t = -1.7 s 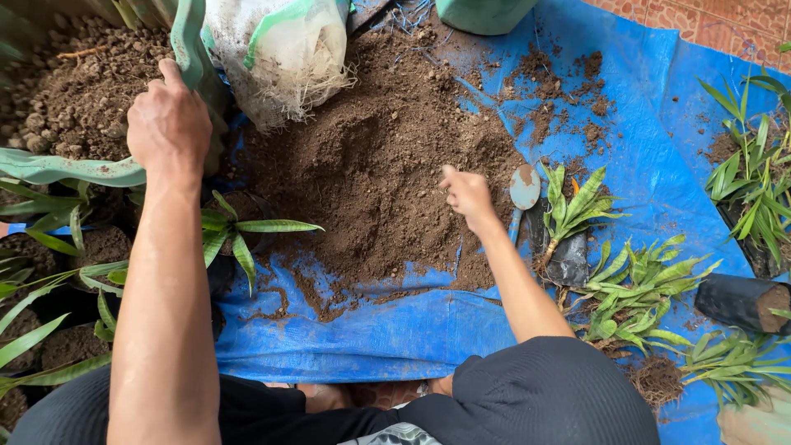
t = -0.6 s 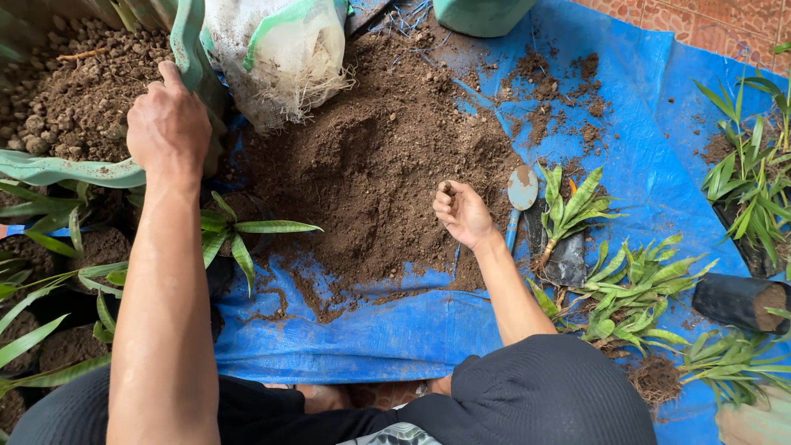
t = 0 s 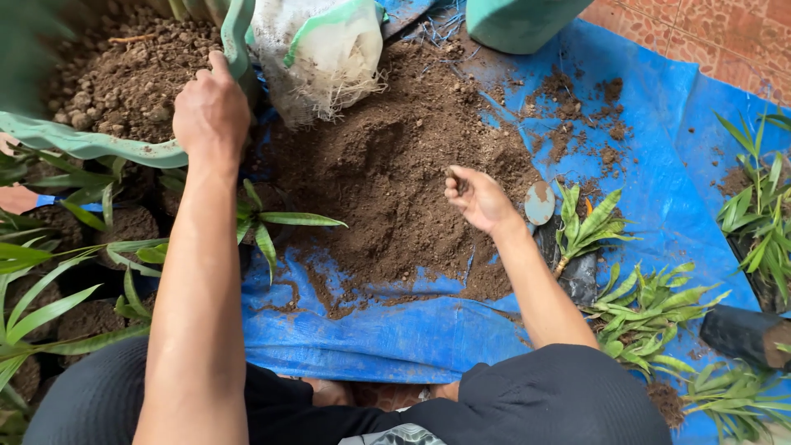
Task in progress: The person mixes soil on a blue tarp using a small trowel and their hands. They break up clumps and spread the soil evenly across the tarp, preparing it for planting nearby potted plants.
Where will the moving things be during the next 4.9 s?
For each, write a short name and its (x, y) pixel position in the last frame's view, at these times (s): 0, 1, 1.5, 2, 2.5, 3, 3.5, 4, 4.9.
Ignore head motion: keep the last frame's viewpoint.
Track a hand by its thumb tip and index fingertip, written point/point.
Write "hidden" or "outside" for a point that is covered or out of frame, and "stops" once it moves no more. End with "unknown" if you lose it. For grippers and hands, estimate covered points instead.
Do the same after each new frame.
right hand: (452, 170)/(451, 176) outside (361, 184)/(360, 182) (372, 202)/(366, 210) (413, 186)/(421, 190) (407, 179)/(415, 177) (413, 172)/(416, 190) (416, 155)/(423, 179) (335, 75)/(359, 82)

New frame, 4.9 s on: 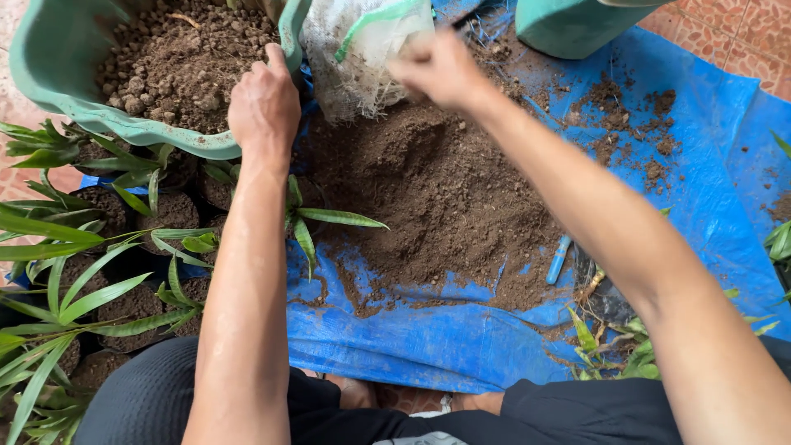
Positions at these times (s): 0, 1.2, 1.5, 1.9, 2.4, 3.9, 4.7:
right hand: (393, 75)/(418, 84) (461, 207)/(455, 218) (445, 193)/(457, 199) (433, 188)/(435, 192) (446, 164)/(435, 156) (369, 190)/(374, 192) (532, 113)/(532, 107)

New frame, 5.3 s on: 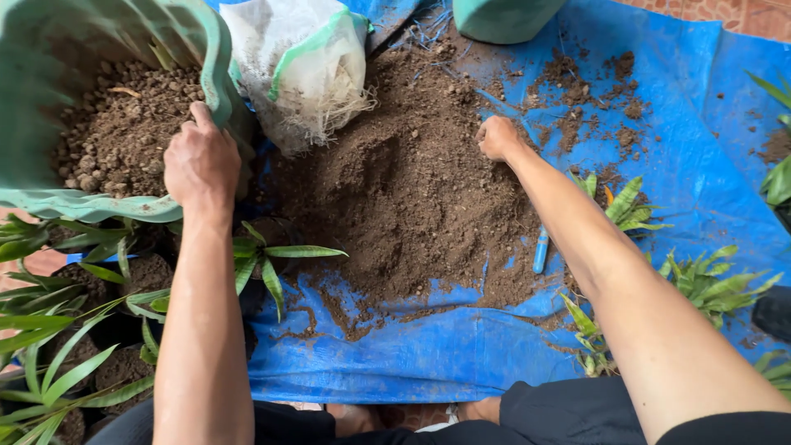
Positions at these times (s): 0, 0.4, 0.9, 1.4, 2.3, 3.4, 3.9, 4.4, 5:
left hand: (225, 136)/(197, 111) (219, 125)/(192, 109) (221, 128)/(187, 105) (222, 131)/(189, 108) (218, 127)/(188, 106) (205, 117)/(187, 108) (200, 123)/(191, 117) (203, 121)/(189, 118) (219, 130)/(188, 107)
right hand: (478, 142)/(477, 139) (479, 132)/(488, 144) (469, 162)/(477, 169) (403, 152)/(418, 166) (417, 177)/(405, 160) (389, 194)/(379, 181) (273, 104)/(291, 124) (454, 123)/(462, 119) (437, 152)/(443, 156)

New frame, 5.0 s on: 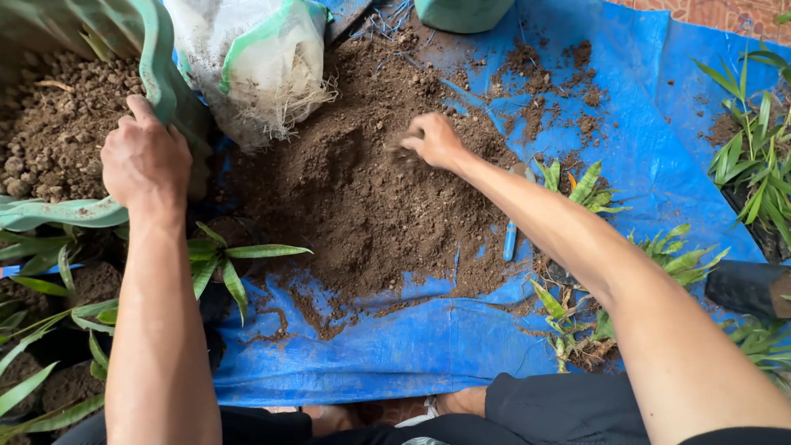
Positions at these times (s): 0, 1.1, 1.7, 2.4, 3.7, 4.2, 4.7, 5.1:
right hand: (404, 143)/(410, 147) (439, 154)/(438, 145) (383, 117)/(394, 130) (453, 166)/(451, 164) (456, 178)/(454, 177) (450, 185)/(452, 182) (442, 141)/(453, 152) (270, 4)/(246, 37)

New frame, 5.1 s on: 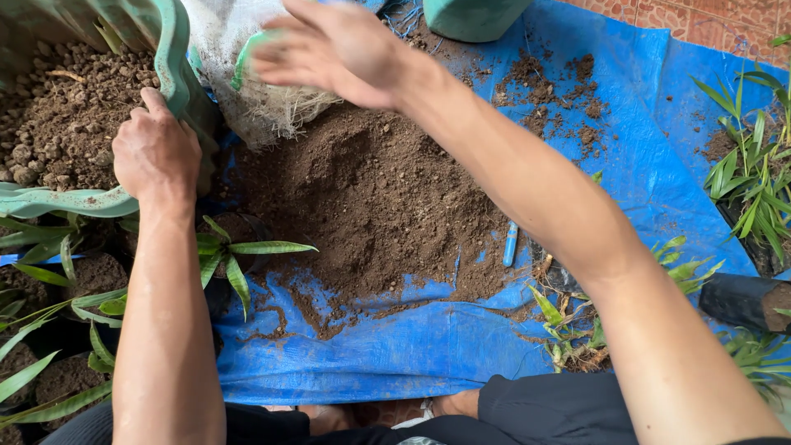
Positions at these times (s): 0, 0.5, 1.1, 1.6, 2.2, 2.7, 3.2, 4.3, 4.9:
left hand: (166, 115)/(151, 106) (182, 122)/(152, 108) (188, 125)/(158, 112) (186, 120)/(154, 111) (180, 125)/(151, 100) (187, 126)/(154, 111) (205, 119)/(161, 92) (418, 232)/(409, 203) (412, 229)/(400, 202)
right hand: (296, 3)/(268, 34) (469, 111)/(465, 109) (458, 122)/(456, 120) (438, 125)/(441, 124) (400, 163)/(413, 164) (459, 138)/(457, 127) (467, 136)/(456, 116) (468, 141)/(482, 126) (460, 164)/(459, 155)

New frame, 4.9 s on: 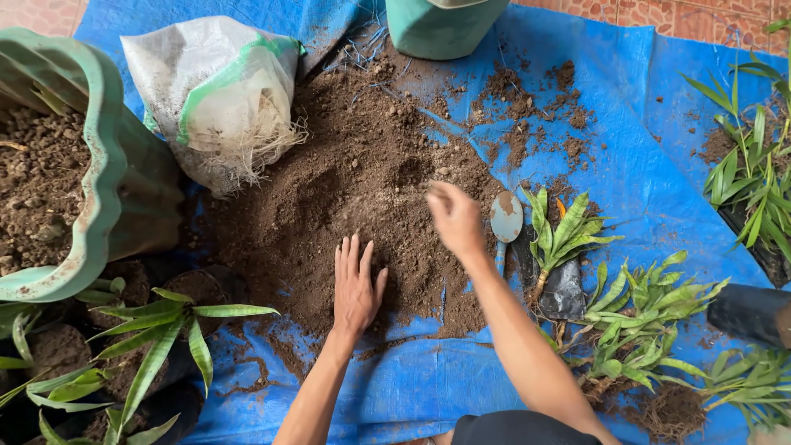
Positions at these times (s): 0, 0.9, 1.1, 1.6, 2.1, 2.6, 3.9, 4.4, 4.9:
small blue hand trowel: (504, 232) (524, 199) (488, 149) (456, 206) (411, 194) (439, 199) (383, 199) (470, 135) (463, 194)
left hand: (387, 269)/(371, 241) (452, 264)/(446, 228) (437, 277)/(433, 242) (396, 266)/(368, 234) (361, 244)/(318, 222) (331, 249)/(289, 239) (320, 267)/(285, 262) (323, 274)/(287, 267) (324, 275)/(289, 267)
right hand: (430, 199)/(429, 187) (522, 217)/(538, 206) (493, 167)/(500, 159) (452, 215)/(461, 211) (422, 220)/(424, 204) (434, 215)/(441, 211) (385, 222)/(392, 202) (480, 150)/(484, 133) (471, 218)/(477, 205)

